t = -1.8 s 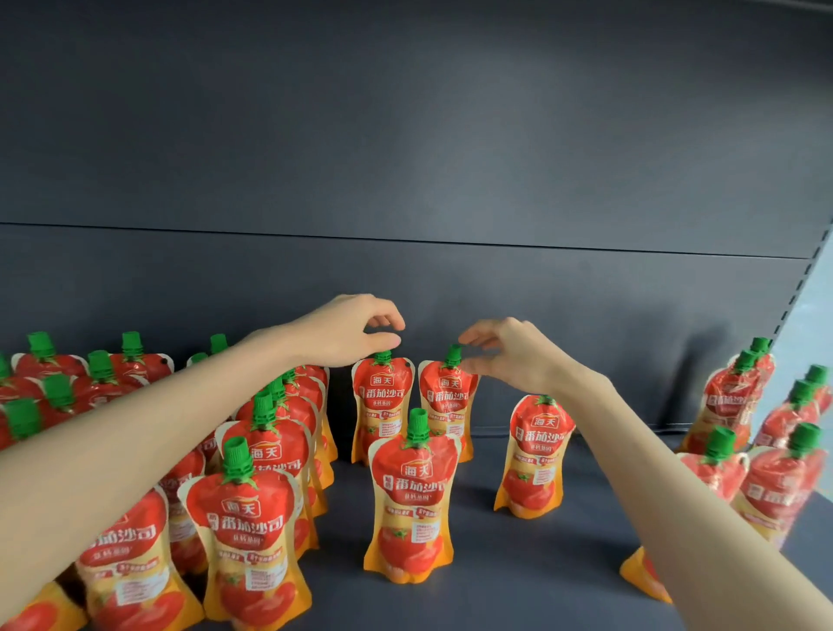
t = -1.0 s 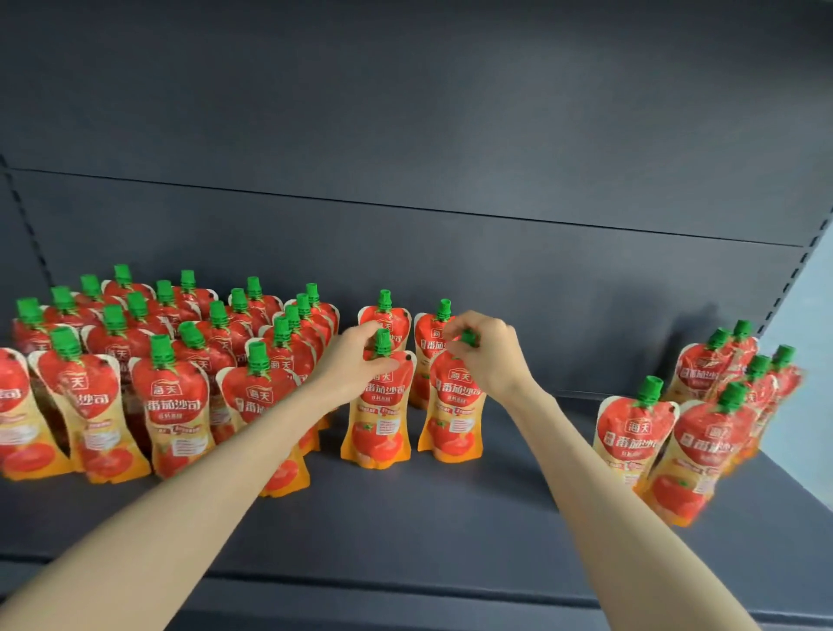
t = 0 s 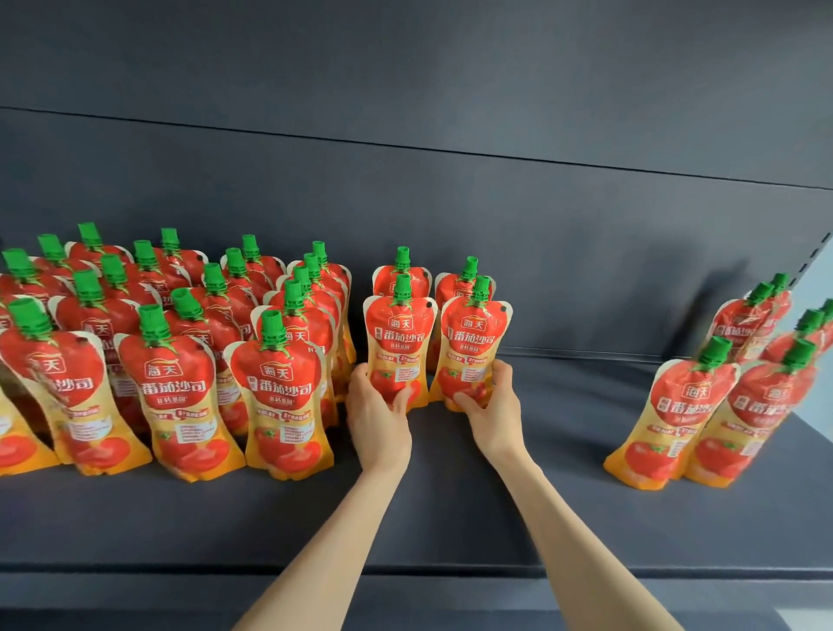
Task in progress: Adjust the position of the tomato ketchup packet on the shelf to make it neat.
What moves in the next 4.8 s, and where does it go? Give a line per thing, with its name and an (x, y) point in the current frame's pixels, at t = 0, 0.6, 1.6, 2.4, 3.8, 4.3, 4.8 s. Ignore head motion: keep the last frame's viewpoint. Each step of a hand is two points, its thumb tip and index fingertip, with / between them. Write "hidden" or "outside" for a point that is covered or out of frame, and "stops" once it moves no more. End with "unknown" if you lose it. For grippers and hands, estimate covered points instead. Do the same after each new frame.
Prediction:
red ketchup pouch with green cap: (398, 349) (396, 336) (395, 332) (392, 307) stops
red ketchup pouch with green cap: (470, 349) (464, 338) (463, 337) (465, 311) stops
red ketchup pouch with green cap: (673, 422) (673, 422) (673, 422) (673, 422) (664, 417) (494, 399) (392, 366)
red ketchup pouch with green cap: (747, 422) (747, 422) (747, 422) (747, 422) (736, 413) (566, 392) (465, 368)
left hand: (408, 384)/(366, 360) (403, 370)/(363, 347) (403, 367)/(364, 346) (404, 378)/(382, 360) (684, 427)/(668, 415) (505, 395)/(479, 371) (403, 367)/(385, 349)
right hand: (456, 389)/(479, 361) (452, 379)/(477, 349) (455, 377)/(478, 351) (478, 379)/(489, 360) (737, 418)/(733, 417) (562, 392)/(564, 385) (457, 368)/(465, 360)

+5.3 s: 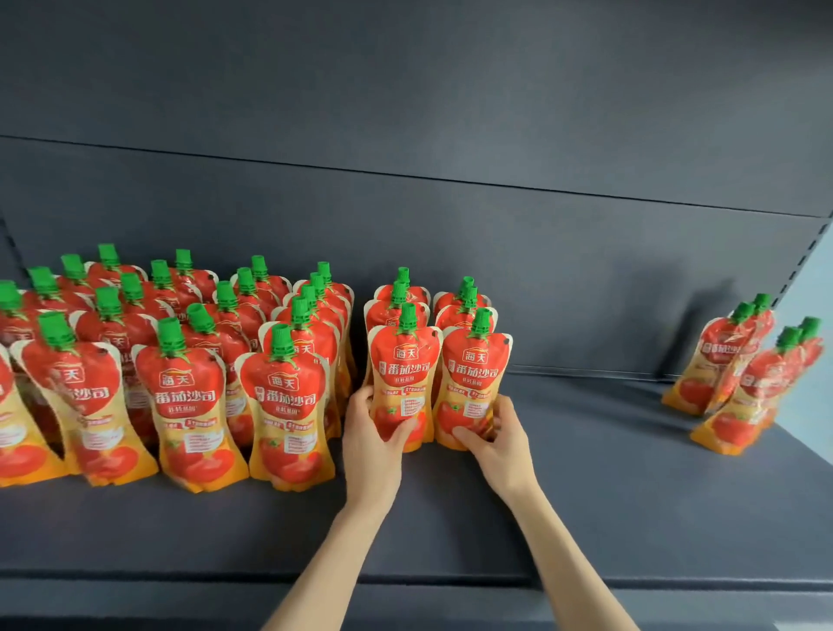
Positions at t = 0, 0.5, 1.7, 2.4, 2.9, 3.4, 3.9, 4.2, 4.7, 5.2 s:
red ketchup pouch with green cap: (404, 381) (395, 372) (394, 369) (395, 350) stops
red ketchup pouch with green cap: (470, 384) (458, 376) (464, 375) (468, 348) stops
red ketchup pouch with green cap: (754, 397) (754, 397) (754, 397) (754, 397) (754, 397) (776, 397) (733, 396) (735, 408) (697, 515) (448, 573)
red ketchup pouch with green cap: (802, 359) (802, 359) (802, 359) (802, 359) (802, 359) (802, 359) (801, 376) outside outside (591, 558)
left hand: (416, 412)/(381, 382) (402, 401)/(368, 377) (400, 403)/(364, 382) (412, 421)/(387, 394) (702, 395)/(712, 390) (827, 354)/(793, 337) (777, 382)/(755, 383) (790, 387)/(767, 398) (772, 489)/(752, 483) (507, 590)/(482, 552)
right hand: (455, 429)/(474, 401) (444, 417)/(467, 388) (447, 414)/(473, 386) (487, 418)/(506, 394) (809, 408)/(809, 399) outside (779, 378)/(772, 375) (825, 383)/(810, 383) (812, 472)/(791, 473) (581, 547)/(580, 532)

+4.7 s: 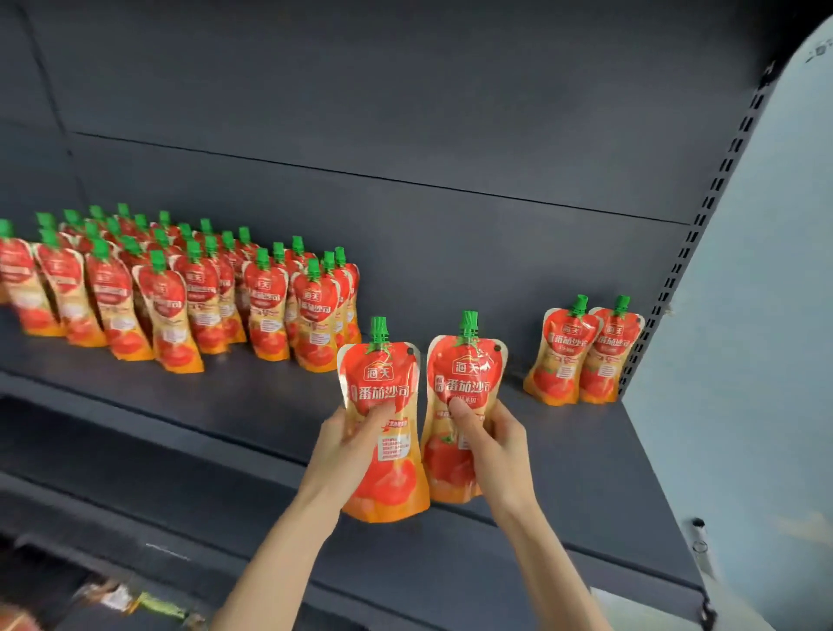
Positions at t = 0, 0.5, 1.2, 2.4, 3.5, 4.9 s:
red ketchup pouch with green cap: (383, 427) (157, 403) (229, 327) (245, 321) (241, 318) (241, 297)
red ketchup pouch with green cap: (461, 414) (220, 400) (258, 328) (287, 329) (288, 329) (297, 313)
left hand: (390, 394)/(391, 394) (157, 393)/(159, 373) (228, 322)/(225, 308) (238, 340)/(228, 321) (239, 340)/(228, 321) (270, 357)/(273, 348)
right hand: (455, 401)/(448, 403) (236, 396)/(249, 393) (273, 334)/(278, 328) (280, 356)/(311, 342) (282, 362)/(307, 348) (340, 375)/(343, 369)

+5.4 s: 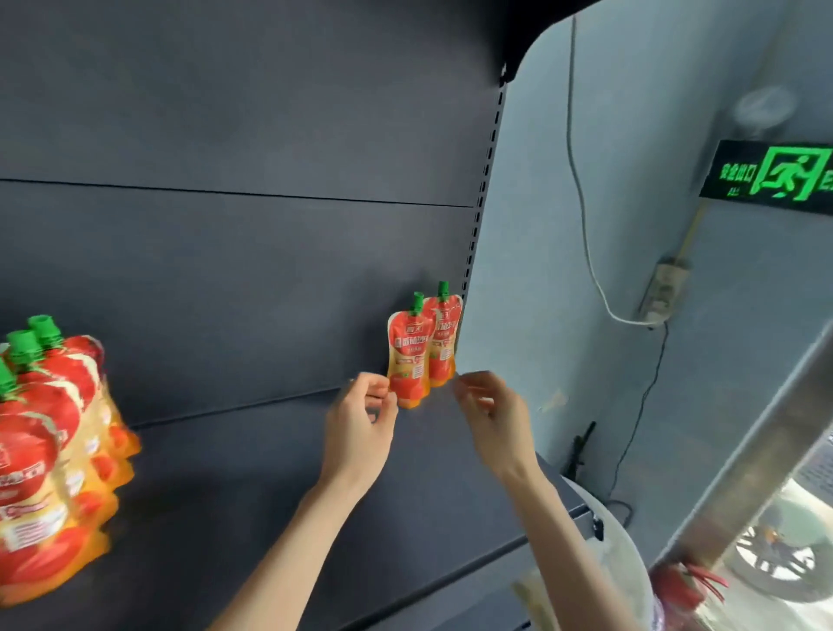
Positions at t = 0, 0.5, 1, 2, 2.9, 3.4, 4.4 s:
red ketchup pouch with green cap: (410, 355) (417, 352) (411, 356) outside outside outside outside
red ketchup pouch with green cap: (442, 336) (446, 333) (447, 336) outside outside (1, 563) (22, 542)
left hand: (391, 390)/(393, 386) (434, 310)/(403, 297) (416, 328)/(416, 340) outside outside outside outside
right hand: (459, 385)/(450, 384) (456, 302)/(458, 292) (447, 313)/(447, 315) outside outside outside outside/(40, 560)

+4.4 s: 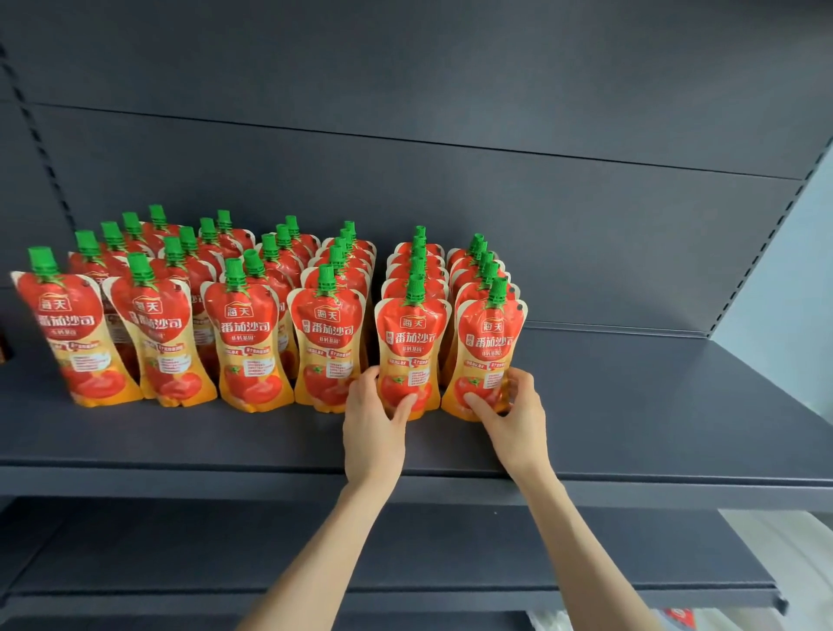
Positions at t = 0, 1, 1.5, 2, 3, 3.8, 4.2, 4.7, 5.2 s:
red ketchup pouch with green cap: (410, 355) (414, 353) (412, 353) (413, 353) (349, 332) stops
red ketchup pouch with green cap: (484, 356) (485, 356) (484, 356) (486, 357) (447, 332) stops
left hand: (416, 389)/(381, 367) (426, 387)/(381, 366) (420, 385)/(381, 363) (424, 386)/(379, 363) (240, 296)/(217, 261) (242, 268)/(242, 248) (236, 213)/(242, 205) (262, 241)/(273, 240) (264, 243)/(272, 242)
right hand: (464, 391)/(497, 368) (464, 394)/(497, 366) (466, 393)/(498, 367) (466, 393)/(499, 367) (315, 303)/(327, 272) (316, 277)/(326, 255) (316, 222)/(328, 206) (327, 246)/(326, 242) (326, 246)/(324, 244)

